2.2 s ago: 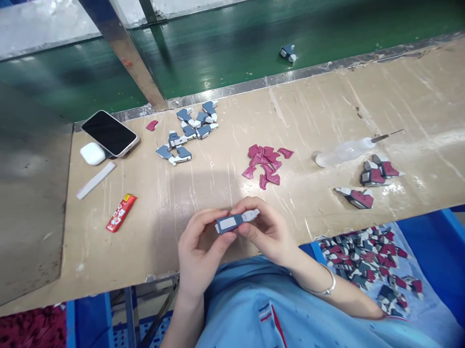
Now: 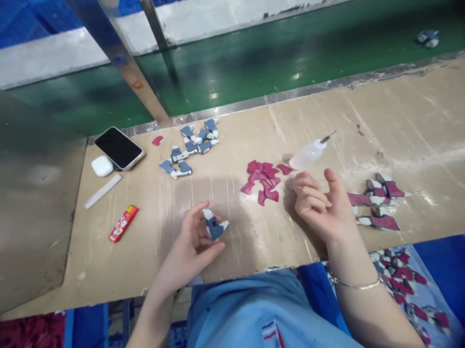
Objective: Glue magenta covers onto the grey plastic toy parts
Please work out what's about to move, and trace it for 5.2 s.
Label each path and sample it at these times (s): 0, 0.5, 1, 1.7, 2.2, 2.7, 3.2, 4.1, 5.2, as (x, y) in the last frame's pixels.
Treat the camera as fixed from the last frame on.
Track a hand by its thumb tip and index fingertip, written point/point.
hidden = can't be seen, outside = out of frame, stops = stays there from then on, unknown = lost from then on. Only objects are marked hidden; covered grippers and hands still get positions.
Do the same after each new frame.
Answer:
grey plastic toy part: (214, 226) (223, 231) (220, 226) (228, 231) (228, 232) (226, 231) (228, 233) (220, 233) (225, 232)
clear glue bottle with needle tip: (307, 156) (307, 156) (275, 201) (261, 224) (262, 237) (277, 243) (270, 230) (339, 168) (339, 168)
magenta cover: (284, 169) (284, 169) (284, 169) (284, 169) (284, 169) (284, 169) (284, 169) (284, 169) (268, 195)
left hand: (218, 244)/(206, 206) (229, 239)/(216, 208) (229, 235)/(213, 203) (232, 238)/(221, 203) (232, 240)/(223, 201) (232, 237)/(220, 201) (232, 239)/(222, 203) (228, 235)/(215, 206) (232, 240)/(221, 205)
right hand: (318, 167)/(306, 176) (324, 150)/(285, 163) (269, 206)/(258, 201) (246, 235)/(243, 211) (246, 252)/(239, 228) (252, 253)/(247, 228) (244, 240)/(243, 215) (309, 170)/(281, 171) (265, 198)/(260, 198)

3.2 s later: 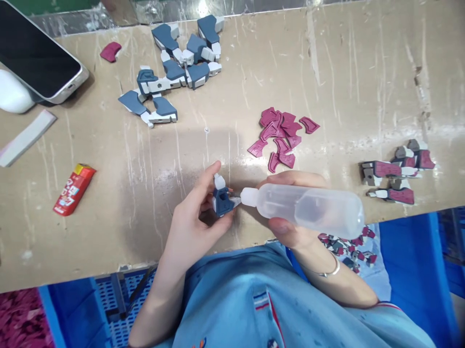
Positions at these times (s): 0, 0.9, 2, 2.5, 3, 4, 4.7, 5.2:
grey plastic toy part: (223, 200) (219, 203) (223, 203) (219, 201) (218, 200) (218, 206) (212, 211) (215, 211)
clear glue bottle with needle tip: (309, 208) (398, 121) stops
magenta cover: (309, 125) (309, 125) (286, 157) (226, 198) (222, 198) (221, 206) (207, 211) (211, 210)
left hand: (231, 209)/(221, 164) (226, 204)/(210, 169) (232, 210)/(219, 167) (229, 211)/(220, 166) (227, 211)/(220, 165) (231, 222)/(222, 168) (223, 218)/(214, 174) (222, 215)/(215, 193)
right hand: (266, 221)/(262, 183) (366, 120)/(309, 123) (283, 160)/(277, 161) (239, 217)/(221, 219) (230, 215)/(215, 219) (225, 221)/(221, 229) (223, 222)/(225, 218) (230, 219)/(234, 219)

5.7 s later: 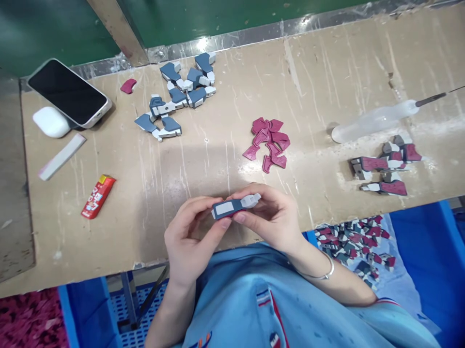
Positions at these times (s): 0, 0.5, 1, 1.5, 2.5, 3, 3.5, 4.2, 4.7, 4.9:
grey plastic toy part: (231, 207) (239, 199) (250, 203) (351, 179) (359, 183) (363, 186) stops
clear glue bottle with needle tip: (373, 122) (373, 122) (373, 122) (373, 122) (388, 114) (291, 183) (290, 190) (291, 202) (301, 206) (299, 200)
grey plastic toy part: (204, 63) (204, 63) (204, 63) (204, 63) (193, 186) (220, 198) stops
left hand: (228, 212)/(224, 200) (229, 204)/(227, 195) (260, 215)/(250, 216) (232, 162)/(225, 141) (217, 198)/(194, 154) (232, 206)/(222, 171) (234, 209)/(230, 173) stops
right hand: (229, 214)/(228, 202) (244, 204)/(234, 194) (260, 224)/(250, 207) (348, 176)/(339, 161) (393, 105)/(362, 118) (284, 193)/(268, 172) (282, 208)/(269, 177) (284, 222)/(268, 188) (292, 226)/(278, 185) (296, 226)/(278, 183)

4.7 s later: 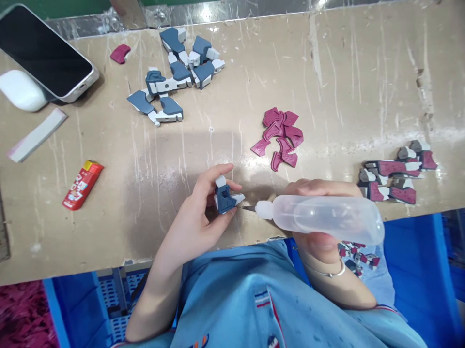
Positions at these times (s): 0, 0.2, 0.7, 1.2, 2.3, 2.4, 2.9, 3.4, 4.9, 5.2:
clear glue bottle with needle tip: (325, 217) (321, 210) (315, 196) (381, 130) stops
grey plastic toy part: (225, 198) (225, 198) (225, 198) (222, 196) (216, 200) (212, 201) (220, 204) (222, 199) (233, 212) (238, 208)
magenta cover: (289, 159) (289, 159) (289, 159) (289, 159) (259, 203) (253, 208) (258, 198) (228, 199) hidden hidden
left hand: (233, 207)/(234, 170) (233, 207)/(235, 170) (232, 207)/(232, 167) (232, 204)/(218, 165) (238, 208)/(210, 169) (230, 204)/(205, 170) (242, 210)/(217, 168) (233, 208)/(220, 169) (235, 214)/(216, 190) (232, 212)/(198, 209)
right hand: (311, 239)/(295, 189) (315, 239)/(293, 186) (298, 220)/(288, 176) (376, 129)/(380, 124) (253, 213)/(248, 204) (250, 215)/(244, 206) (262, 211)/(257, 206) (240, 219)/(226, 213) (233, 227)/(221, 206) (236, 223)/(225, 201)

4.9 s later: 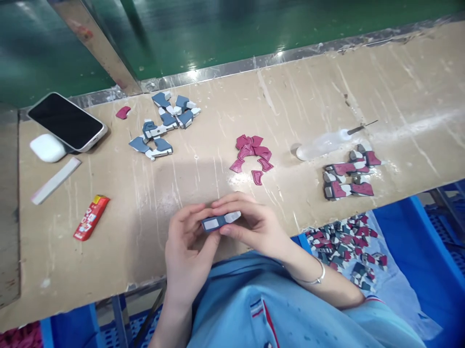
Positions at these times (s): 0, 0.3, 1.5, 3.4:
grey plastic toy part: (218, 221) (219, 217) (309, 186) (326, 177)
magenta cover: hidden hidden (303, 189) (326, 178)
left hand: (223, 225)/(204, 206) (217, 222)/(189, 223) unknown
right hand: (218, 233)/(207, 218) (219, 230)/(209, 213) (304, 190)/(296, 169) (339, 186)/(324, 192)

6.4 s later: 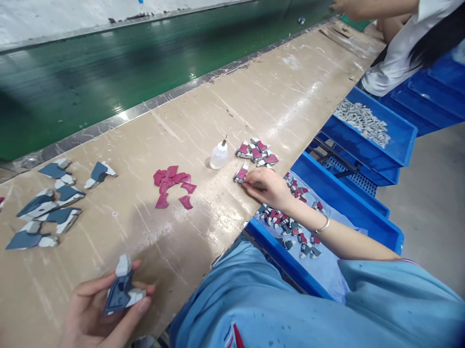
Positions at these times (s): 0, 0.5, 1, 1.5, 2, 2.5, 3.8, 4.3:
clear glue bottle with needle tip: (219, 156) (219, 156) (219, 156) (185, 215) (181, 230) (180, 237) (185, 251) (180, 242)
grey plastic toy part: hidden (135, 292) (134, 281) (157, 263) stops
right hand: (244, 183)/(246, 187) (245, 178)/(254, 183) (232, 127)/(211, 147) (172, 224)/(171, 214) (169, 247)/(169, 228) (166, 258)/(168, 234) (165, 280)/(167, 252) (164, 267)/(165, 238)

